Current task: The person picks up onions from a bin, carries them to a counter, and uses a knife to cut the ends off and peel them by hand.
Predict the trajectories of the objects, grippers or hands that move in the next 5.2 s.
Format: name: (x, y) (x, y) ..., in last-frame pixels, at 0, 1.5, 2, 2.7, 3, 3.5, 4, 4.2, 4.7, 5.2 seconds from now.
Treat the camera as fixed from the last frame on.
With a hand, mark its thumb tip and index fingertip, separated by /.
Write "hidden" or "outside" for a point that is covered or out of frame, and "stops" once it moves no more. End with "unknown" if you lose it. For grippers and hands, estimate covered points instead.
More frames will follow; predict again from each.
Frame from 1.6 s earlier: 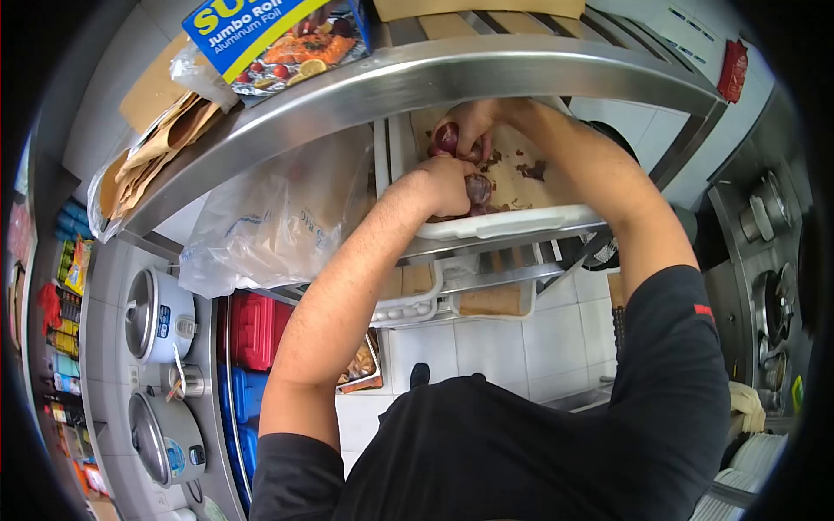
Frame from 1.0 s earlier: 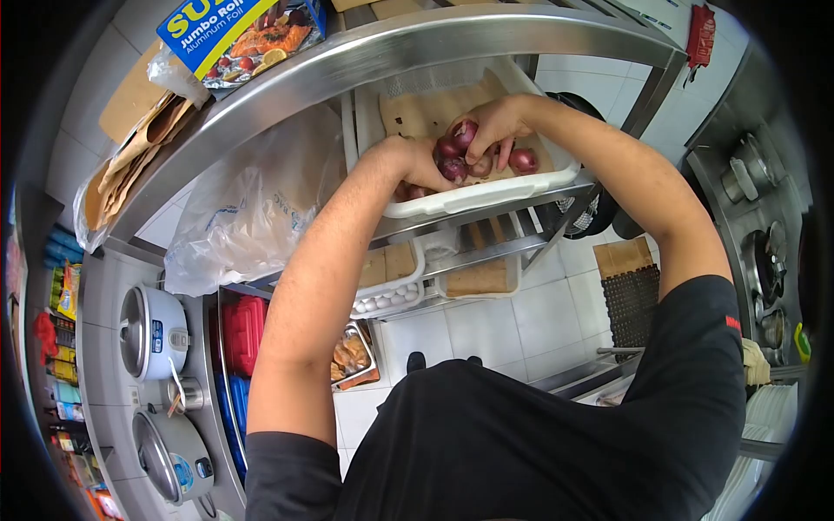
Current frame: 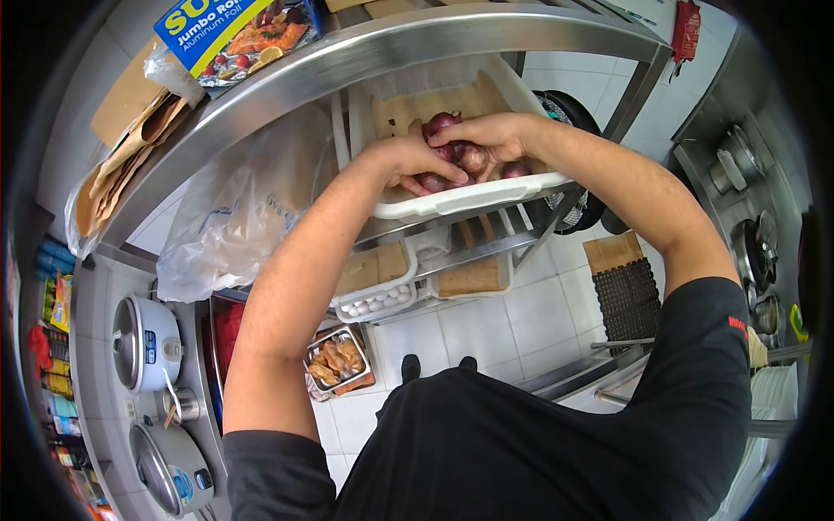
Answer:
bunch of red onions: (450, 151) (525, 478) outside outside outside outside stops
left hand: (468, 181)/(434, 131) (500, 516)/(560, 462) outside outside outside outside outside outside outside outside
right hand: (431, 141)/(436, 159) (519, 508)/(534, 484) outside outside outside outside outside outside outside outside

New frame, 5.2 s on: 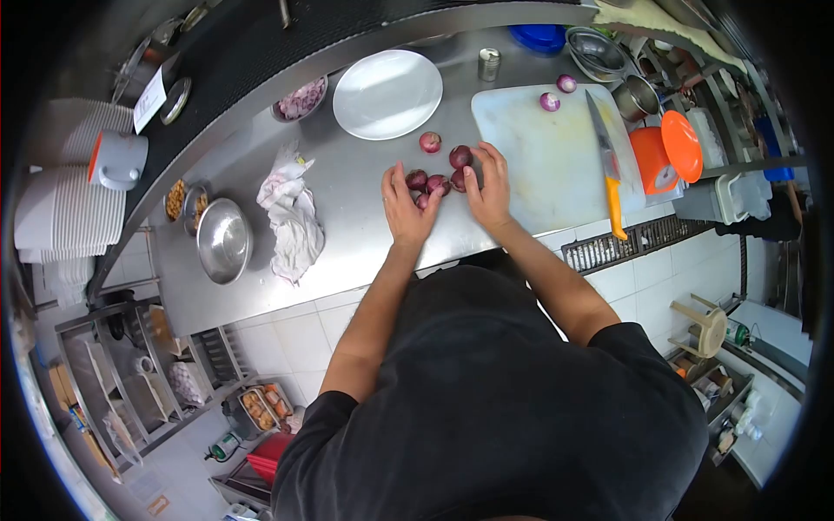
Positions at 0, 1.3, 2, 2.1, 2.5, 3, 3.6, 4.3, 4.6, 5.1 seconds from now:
red onion: hidden (483, 260) (466, 241) (463, 240) (464, 250) (467, 281) (461, 204) stops
left hand: (441, 191)/(399, 162) (416, 226)/(400, 197) (439, 224)/(418, 199) (447, 224)/(426, 199) (457, 229)/(437, 204) (417, 230)/(395, 198) (298, 389)/(293, 381) (283, 392)/(284, 393) (274, 421)/(281, 423) (264, 419)/(272, 420)
right hand: (468, 170)/(474, 149) (490, 334)/(491, 336) (457, 248)/(457, 241) (454, 245)/(453, 239) (467, 281)/(470, 277) (456, 284)/(480, 275) (434, 236)/(459, 228) (416, 267)/(442, 269) (255, 335)/(245, 325) (97, 382)/(95, 380)

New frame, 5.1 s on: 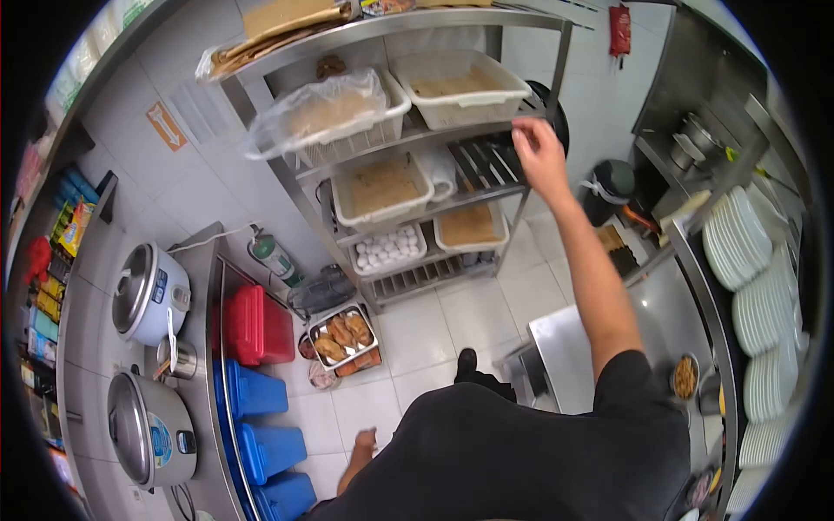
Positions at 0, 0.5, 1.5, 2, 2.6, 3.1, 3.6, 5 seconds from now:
red onion: hidden hidden (528, 433) outside outside hidden hidden hidden
left hand: (380, 427)/(374, 428) (402, 412)/(395, 412) (388, 364)/(386, 357) (533, 496)/(539, 485) outside unknown
right hand: (515, 133)/(515, 125) (497, 109)/(498, 106) (543, 426)/(532, 424) outside outside unknown

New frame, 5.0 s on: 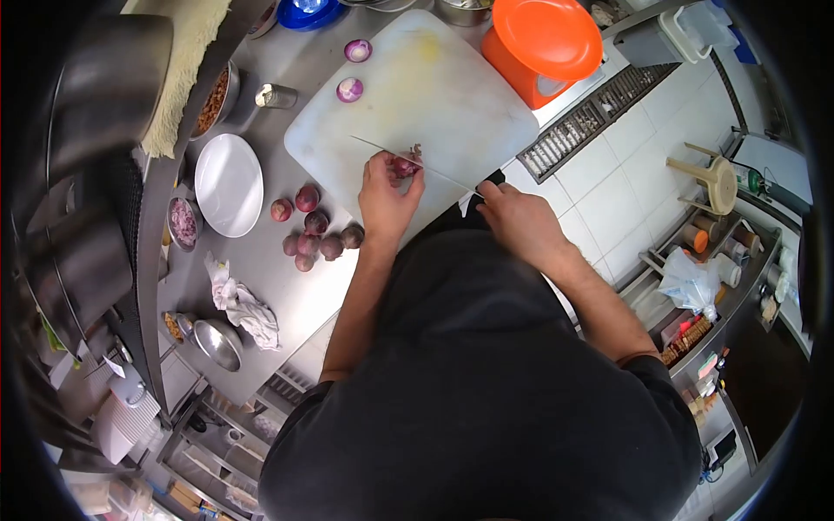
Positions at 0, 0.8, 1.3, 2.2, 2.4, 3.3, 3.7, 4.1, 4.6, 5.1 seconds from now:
red onion: (405, 164) (409, 166) (412, 164) (398, 170) (397, 164) (399, 163) (399, 166) (391, 170) (378, 164) (398, 164)
large knife with orange handle: (450, 180) (451, 182) (428, 164) (443, 157) (459, 145) (441, 176) (413, 160) (412, 159) (425, 155) (423, 151)
onion end piece: hidden hidden hidden (427, 136) (447, 127) stops
left hand: (420, 173)/(395, 159) (422, 175)/(405, 169) (423, 174)/(407, 162) (412, 178)/(391, 155) (411, 173)/(387, 149) (413, 172)/(394, 166) (413, 173)/(391, 161) (405, 177)/(384, 154) (378, 176)/(375, 147) (386, 169)/(399, 163)
right hand: (485, 210)/(489, 196) (492, 215)/(491, 204) (477, 196)/(467, 183) (470, 181)/(474, 171) (484, 176)/(494, 168) (478, 207)/(483, 195) (451, 186)/(445, 174) (440, 185)/(440, 172) (449, 182)/(454, 174) (439, 179)/(459, 181)

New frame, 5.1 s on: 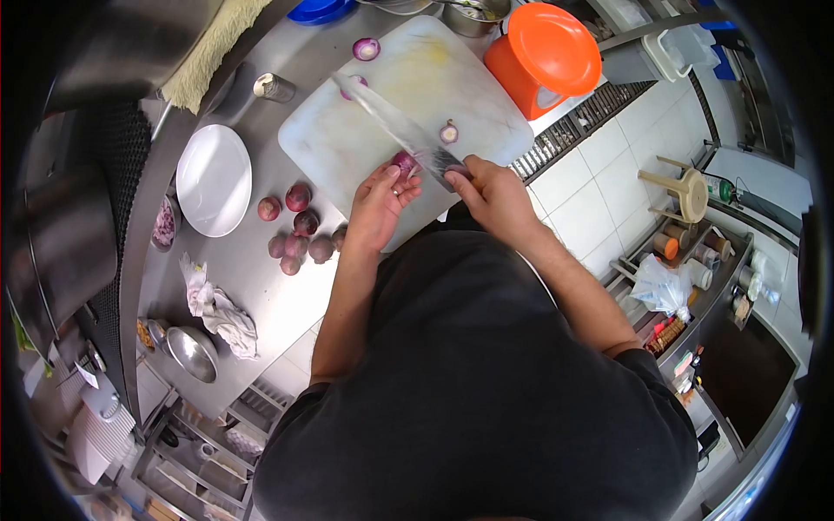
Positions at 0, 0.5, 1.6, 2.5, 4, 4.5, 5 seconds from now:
red onion: (403, 164) (420, 169) (421, 165) (418, 167) (417, 174) (419, 179) (413, 173)
large knife with orange handle: (429, 152) (440, 145) (436, 151) (434, 152) (436, 146) (433, 157) (447, 149)
left hand: (391, 168)/(403, 163) (406, 170)/(421, 169) (413, 175)/(419, 160) (406, 170)/(419, 154) (425, 179)/(395, 153) (432, 190)/(405, 156) (425, 183)/(398, 156)
right hand: (449, 180)/(467, 183) (460, 174)/(477, 178) (465, 177)/(477, 176) (463, 178)/(473, 175) (463, 176)/(475, 175) (457, 181)/(473, 183) (467, 175)/(482, 179)

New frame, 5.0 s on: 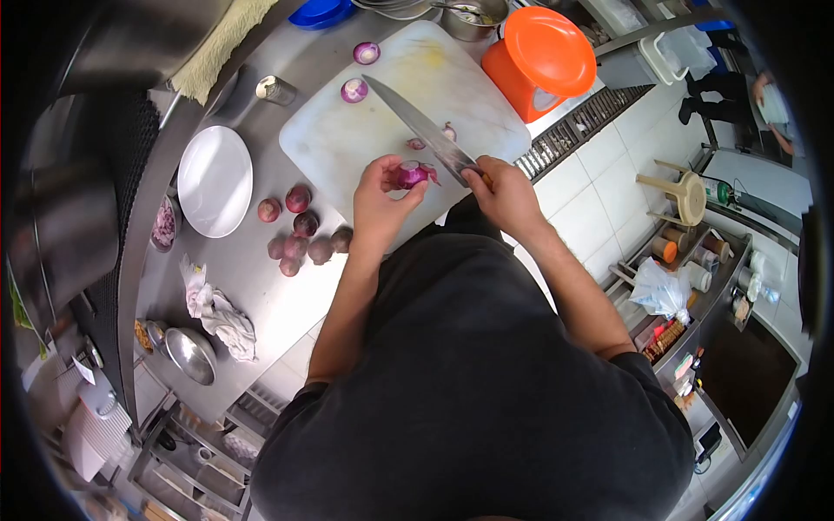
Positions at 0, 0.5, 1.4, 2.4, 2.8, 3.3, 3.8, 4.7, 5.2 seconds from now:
large knife with orange handle: (446, 150) (421, 167) (429, 149) (430, 152) (440, 146) (417, 153) (428, 142) (444, 135) (428, 145)
left hand: (423, 184)/(397, 157) (424, 191)/(385, 162) (406, 182)/(414, 167) (405, 180)/(415, 164) (401, 172)/(410, 161) (398, 168)/(402, 166) (400, 169)/(412, 167) (405, 172)/(418, 166) (420, 179)/(397, 166)
right hand: (465, 175)/(480, 180) (447, 187)/(459, 187) (451, 174)/(464, 177) (452, 177)/(468, 178) (458, 171)/(472, 173) (441, 175)/(455, 177) (448, 169)/(463, 169) (444, 164)/(471, 170) (449, 170)/(461, 169)

